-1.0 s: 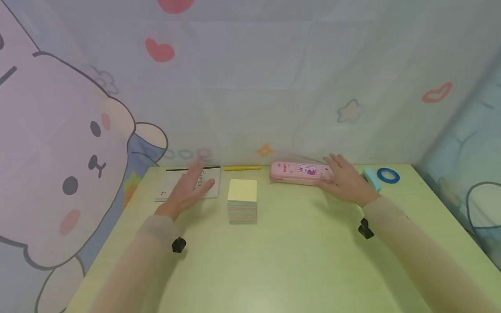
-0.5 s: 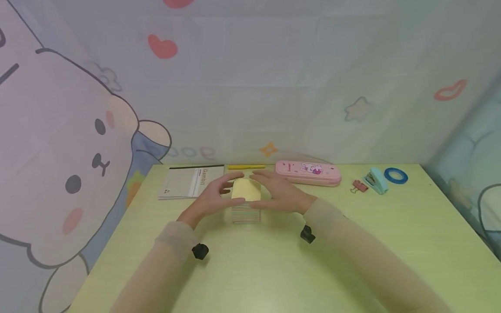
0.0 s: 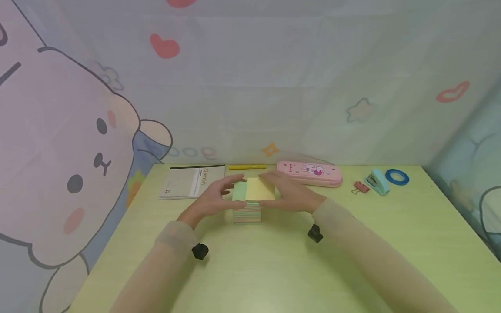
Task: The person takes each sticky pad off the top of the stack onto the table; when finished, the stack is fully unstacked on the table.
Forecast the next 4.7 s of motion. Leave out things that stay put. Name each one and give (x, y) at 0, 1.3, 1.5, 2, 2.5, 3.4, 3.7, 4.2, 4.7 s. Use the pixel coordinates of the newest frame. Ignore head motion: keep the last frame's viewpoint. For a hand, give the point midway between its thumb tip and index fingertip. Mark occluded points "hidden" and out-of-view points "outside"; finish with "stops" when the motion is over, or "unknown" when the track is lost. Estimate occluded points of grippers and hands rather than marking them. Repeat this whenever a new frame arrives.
yellow sticky pad: (259, 190) (275, 211) stops
green sticky pad: (240, 191) (240, 191) (240, 191) (248, 192) (287, 194) (301, 211) (301, 211) (303, 211) (303, 218)
right hand: (258, 187) (271, 207) (268, 200) (246, 190) (278, 190) (296, 207) (296, 208) (298, 207) (257, 192)

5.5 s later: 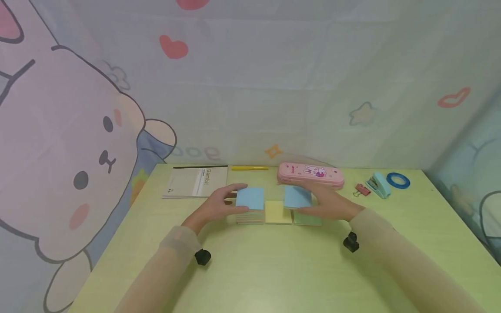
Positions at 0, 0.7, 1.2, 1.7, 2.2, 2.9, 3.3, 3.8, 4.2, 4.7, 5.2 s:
blue sticky pad: (297, 197) (335, 213) stops
blue sticky pad: (250, 197) (250, 197) (250, 197) (250, 197) (250, 197) (265, 199) (313, 198) (361, 209) (364, 214) stops
right hand: (288, 194) (326, 209) (326, 210) (314, 202) (261, 196) (261, 196) (305, 194) (348, 205) (352, 210) (353, 210) (331, 196)

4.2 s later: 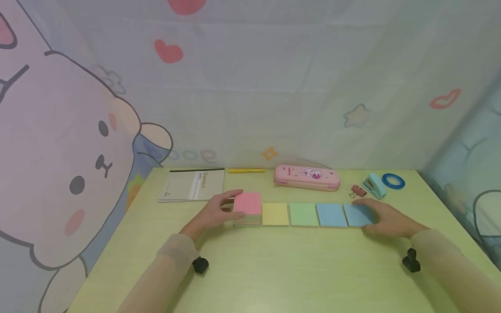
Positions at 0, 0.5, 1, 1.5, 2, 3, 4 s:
pink sticky pad: (247, 203) (247, 203) (247, 203) (247, 203) (247, 204) (269, 219) (252, 248)
right hand: (348, 211) (349, 211) (326, 197) (271, 202) (247, 201) (267, 217) (261, 244)

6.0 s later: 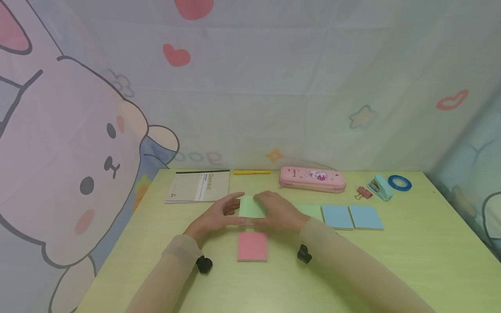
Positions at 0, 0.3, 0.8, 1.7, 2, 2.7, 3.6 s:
green sticky pad: (252, 206) (269, 209) (289, 242) (283, 247) stops
right hand: (252, 206) (266, 209) (285, 238) (277, 243) (277, 243) (278, 242) (253, 206)

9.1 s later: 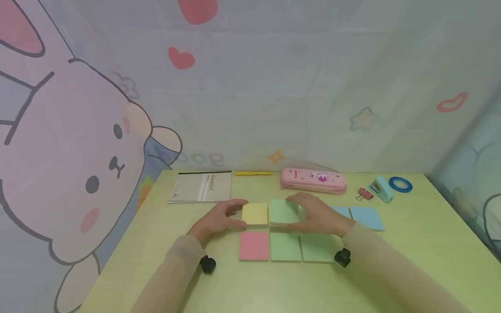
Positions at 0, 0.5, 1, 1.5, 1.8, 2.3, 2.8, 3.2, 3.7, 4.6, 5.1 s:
green sticky pad: (284, 212) (334, 230) (349, 246) stops
yellow sticky pad: (254, 213) (254, 213) (254, 213) (254, 213) (254, 213) (254, 213) (254, 213) (254, 213) (253, 213) (322, 223) (384, 243)
right hand: (283, 209) (329, 226) (344, 241) (342, 243) (341, 242) (341, 243) (332, 229) (281, 211) (253, 212) (316, 218) (374, 240)

